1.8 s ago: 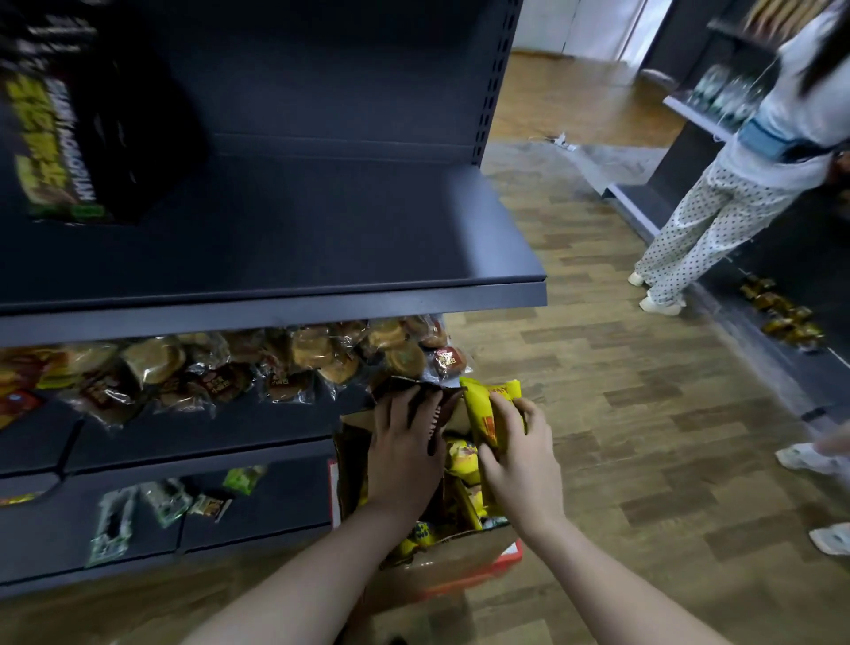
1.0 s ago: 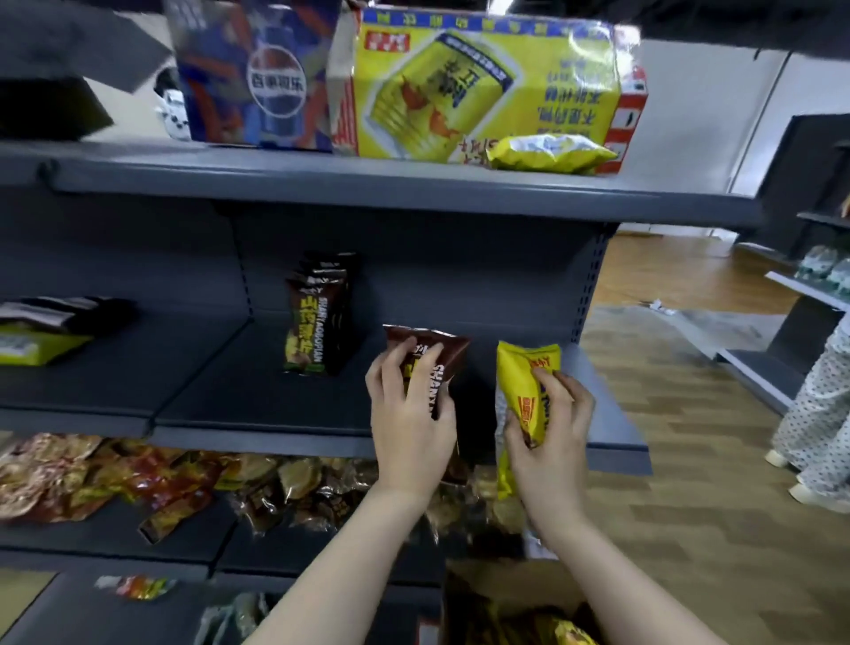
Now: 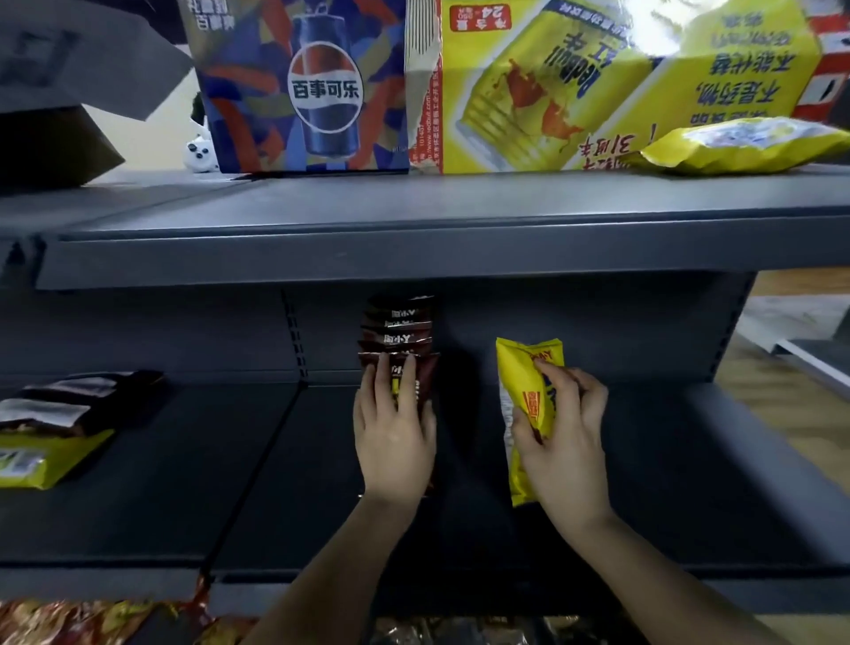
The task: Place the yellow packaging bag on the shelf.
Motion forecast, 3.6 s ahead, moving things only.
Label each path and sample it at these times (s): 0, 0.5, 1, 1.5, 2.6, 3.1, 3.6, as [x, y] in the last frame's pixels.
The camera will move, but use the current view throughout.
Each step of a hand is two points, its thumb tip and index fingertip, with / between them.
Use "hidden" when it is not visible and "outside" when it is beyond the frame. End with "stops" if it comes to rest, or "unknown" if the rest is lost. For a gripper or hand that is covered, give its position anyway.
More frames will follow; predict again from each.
brown chip bag: [398, 412] [395, 412] [391, 431] [391, 431] [391, 431] [391, 431] [414, 413]
yellow chip bag: [527, 412] [507, 411] [507, 400] [506, 410] [461, 348] [465, 345] [463, 374]
left hand: [420, 401]/[404, 366] [431, 406]/[397, 364] [450, 398]/[428, 354] [521, 379]/[519, 370] [478, 377]/[451, 352] [502, 379]/[478, 349] [427, 394]/[406, 351]
right hand: [515, 413]/[538, 364] [489, 409]/[510, 361] [493, 398]/[518, 348] [533, 411]/[564, 349] [473, 373]/[472, 378] [501, 376]/[508, 372] [401, 449]/[412, 402]

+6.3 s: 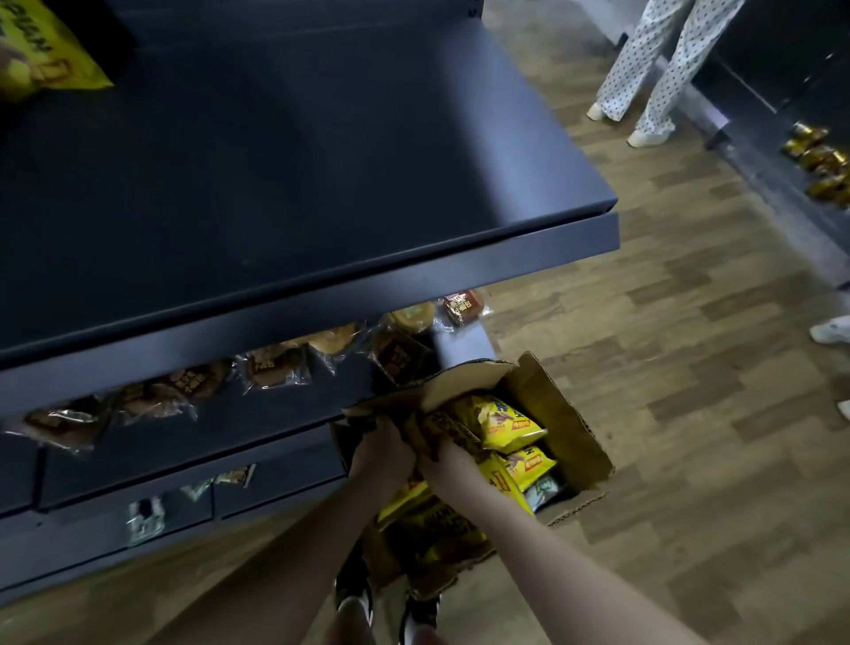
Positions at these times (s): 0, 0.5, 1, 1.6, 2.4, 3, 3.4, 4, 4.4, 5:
yellow chip bag: [409, 495] [420, 485] [433, 474] [427, 467] [430, 450] [427, 456] [440, 446] [445, 442] [336, 302] outside
yellow chip bag: [502, 423] [502, 423] [505, 420] [487, 413] [482, 438] [487, 447] [490, 429] [553, 404] [548, 274] outside
right hand: [416, 453]/[423, 443] [418, 439]/[427, 431] [492, 432]/[479, 408] [478, 445]/[473, 408] [466, 432]/[491, 415] [476, 438]/[481, 410] [483, 424]/[490, 387] [528, 414]/[573, 359] [537, 268]/[600, 136] outside

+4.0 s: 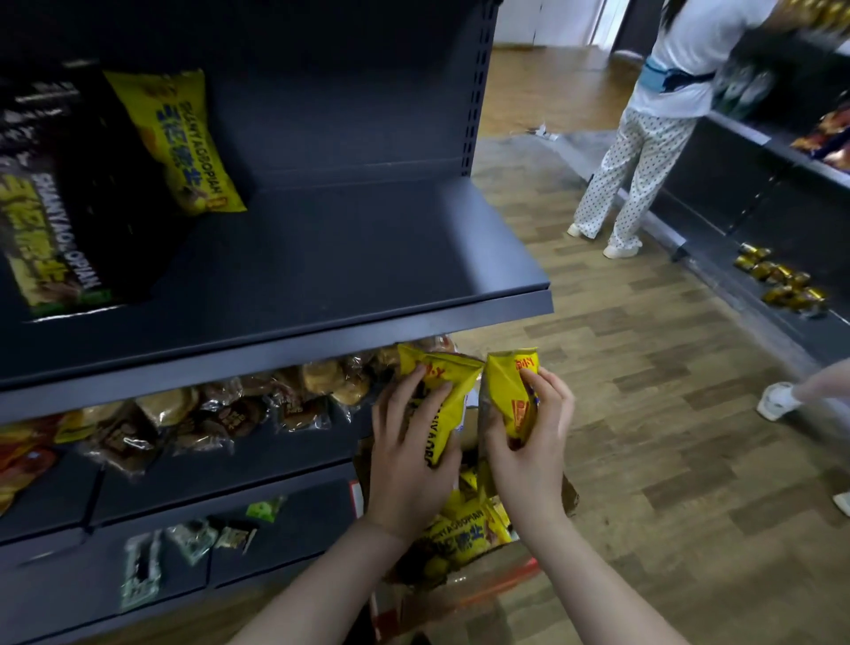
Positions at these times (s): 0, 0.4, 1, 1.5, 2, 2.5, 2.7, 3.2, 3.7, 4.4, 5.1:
yellow chip bag: [438, 406] [395, 303] [198, 165] [182, 165] [189, 162] [174, 150] [159, 102] stops
yellow chip bag: [511, 406] [487, 302] [362, 144] [307, 167] [268, 153] [216, 169] [192, 170] [201, 188] [184, 166] [171, 159] [183, 200]
left hand: [454, 427]/[448, 381] [419, 314]/[402, 259] [228, 164]/[179, 96] [206, 163]/[171, 114] [216, 166]/[166, 104] [146, 140]/[139, 136] [140, 150]/[165, 146] [149, 147]/[153, 144] [202, 151]/[142, 137] [203, 156]/[107, 131] [312, 219]/[324, 198]
right hand: [494, 409]/[520, 371] [476, 293]/[503, 245] [343, 125]/[365, 65] [287, 144]/[306, 103] [249, 129]/[268, 93] [191, 139]/[213, 108] [156, 132]/[185, 104] [156, 192]/[221, 133] [148, 185]/[202, 136] [137, 189]/[203, 161] [353, 253]/[352, 261]

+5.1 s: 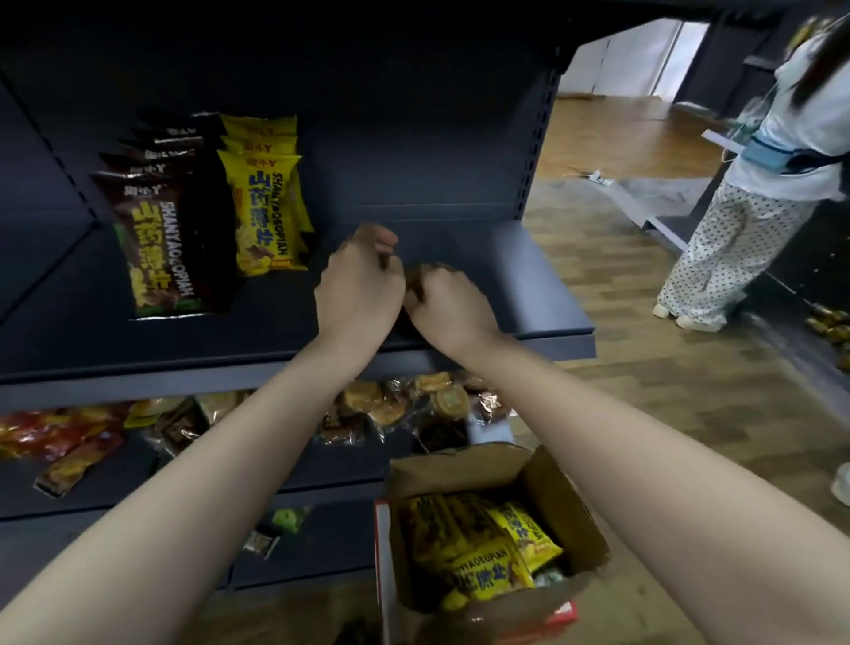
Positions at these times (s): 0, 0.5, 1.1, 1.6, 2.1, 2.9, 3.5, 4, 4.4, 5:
yellow chip bag: hidden hidden [448, 542] [450, 552] [452, 562] [455, 517] [465, 470] [500, 448] [438, 358] [252, 252]
yellow chip bag: hidden hidden hidden hidden hidden [509, 520] [523, 478] [572, 471] [545, 377] [389, 242]
left hand: [380, 256]/[392, 238] [456, 379]/[466, 382] [454, 468]/[450, 470] unknown
right hand: [411, 288]/[409, 294] [493, 410]/[479, 405] [473, 516]/[476, 510] [459, 513]/[460, 491] [459, 518]/[463, 493] [492, 500]/[491, 481] [518, 484]/[525, 445] [558, 471]/[584, 427] [527, 370]/[571, 326] [381, 228]/[403, 183]

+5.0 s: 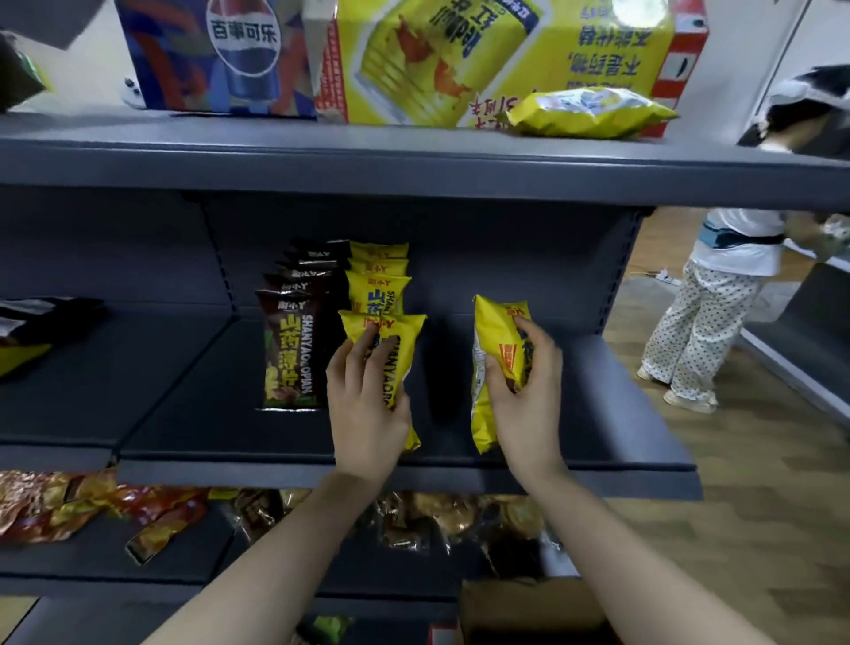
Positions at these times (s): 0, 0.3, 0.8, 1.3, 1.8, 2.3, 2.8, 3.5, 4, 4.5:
yellow chip bag: [385, 372] [371, 344] [370, 331] [369, 330] [363, 290] stops
yellow chip bag: [497, 368] [437, 348] [413, 316] [393, 339] [369, 341] [367, 344] [364, 333] [369, 339] [363, 333] [370, 352]
left hand: [398, 385]/[390, 341] [386, 354]/[379, 316] [395, 337]/[376, 304] [358, 351]/[365, 303] [367, 315]/[356, 301] [367, 328]/[356, 329] [394, 350]/[345, 321] [396, 356]/[333, 315] [367, 361]/[357, 314] [436, 408]/[452, 391]
right hand: [491, 355]/[513, 319] [434, 339]/[450, 302] [412, 309]/[428, 278] [392, 330]/[409, 301] [367, 340]/[396, 296] [336, 391]/[395, 324] [342, 356]/[390, 307] [357, 386]/[382, 356] [374, 374]/[391, 349] [481, 403]/[474, 398]

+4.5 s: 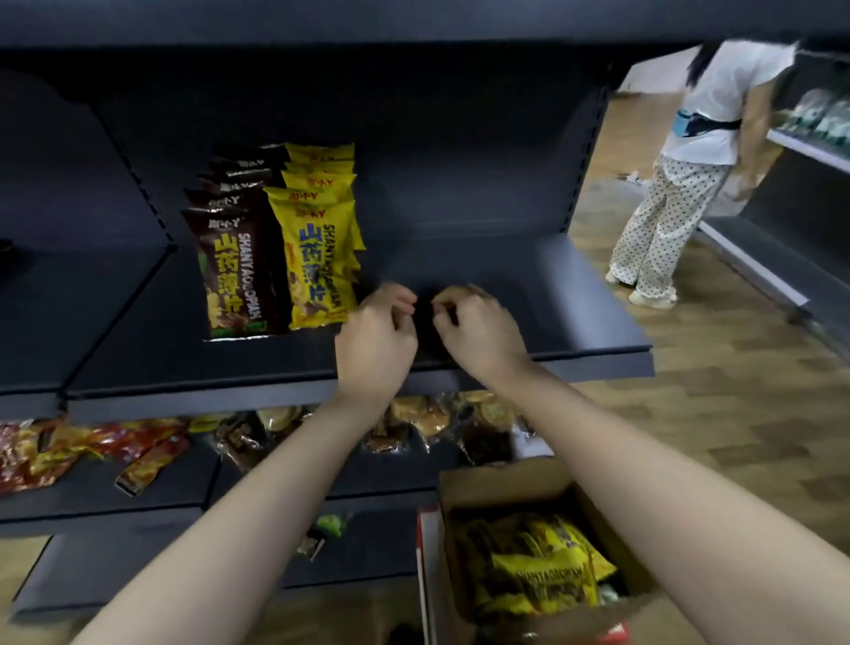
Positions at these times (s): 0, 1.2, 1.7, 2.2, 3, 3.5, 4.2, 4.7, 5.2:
yellow chip bag: [538, 580] [523, 571] [527, 567] [523, 574] [537, 544] [522, 561] [531, 579] [528, 562] [529, 531]
yellow chip bag: [579, 548] [579, 548] [561, 528] [566, 532] [574, 529] [558, 530] [563, 551] [567, 551] [582, 530]
left hand: [394, 315]/[409, 297] [510, 534]/[515, 529] [514, 536]/[499, 542] [536, 575]/[505, 508] [522, 526]/[495, 514] [516, 551]/[493, 508] [524, 546]/[521, 510] [531, 567]/[525, 533] [533, 509]/[535, 472]
right hand: [441, 307]/[435, 304] [569, 587]/[545, 553] [555, 540]/[576, 534] [552, 540]/[544, 528] [560, 563]/[559, 552] [569, 555]/[562, 550] [539, 550]/[539, 522] [554, 533]/[550, 517] [562, 509]/[564, 482]

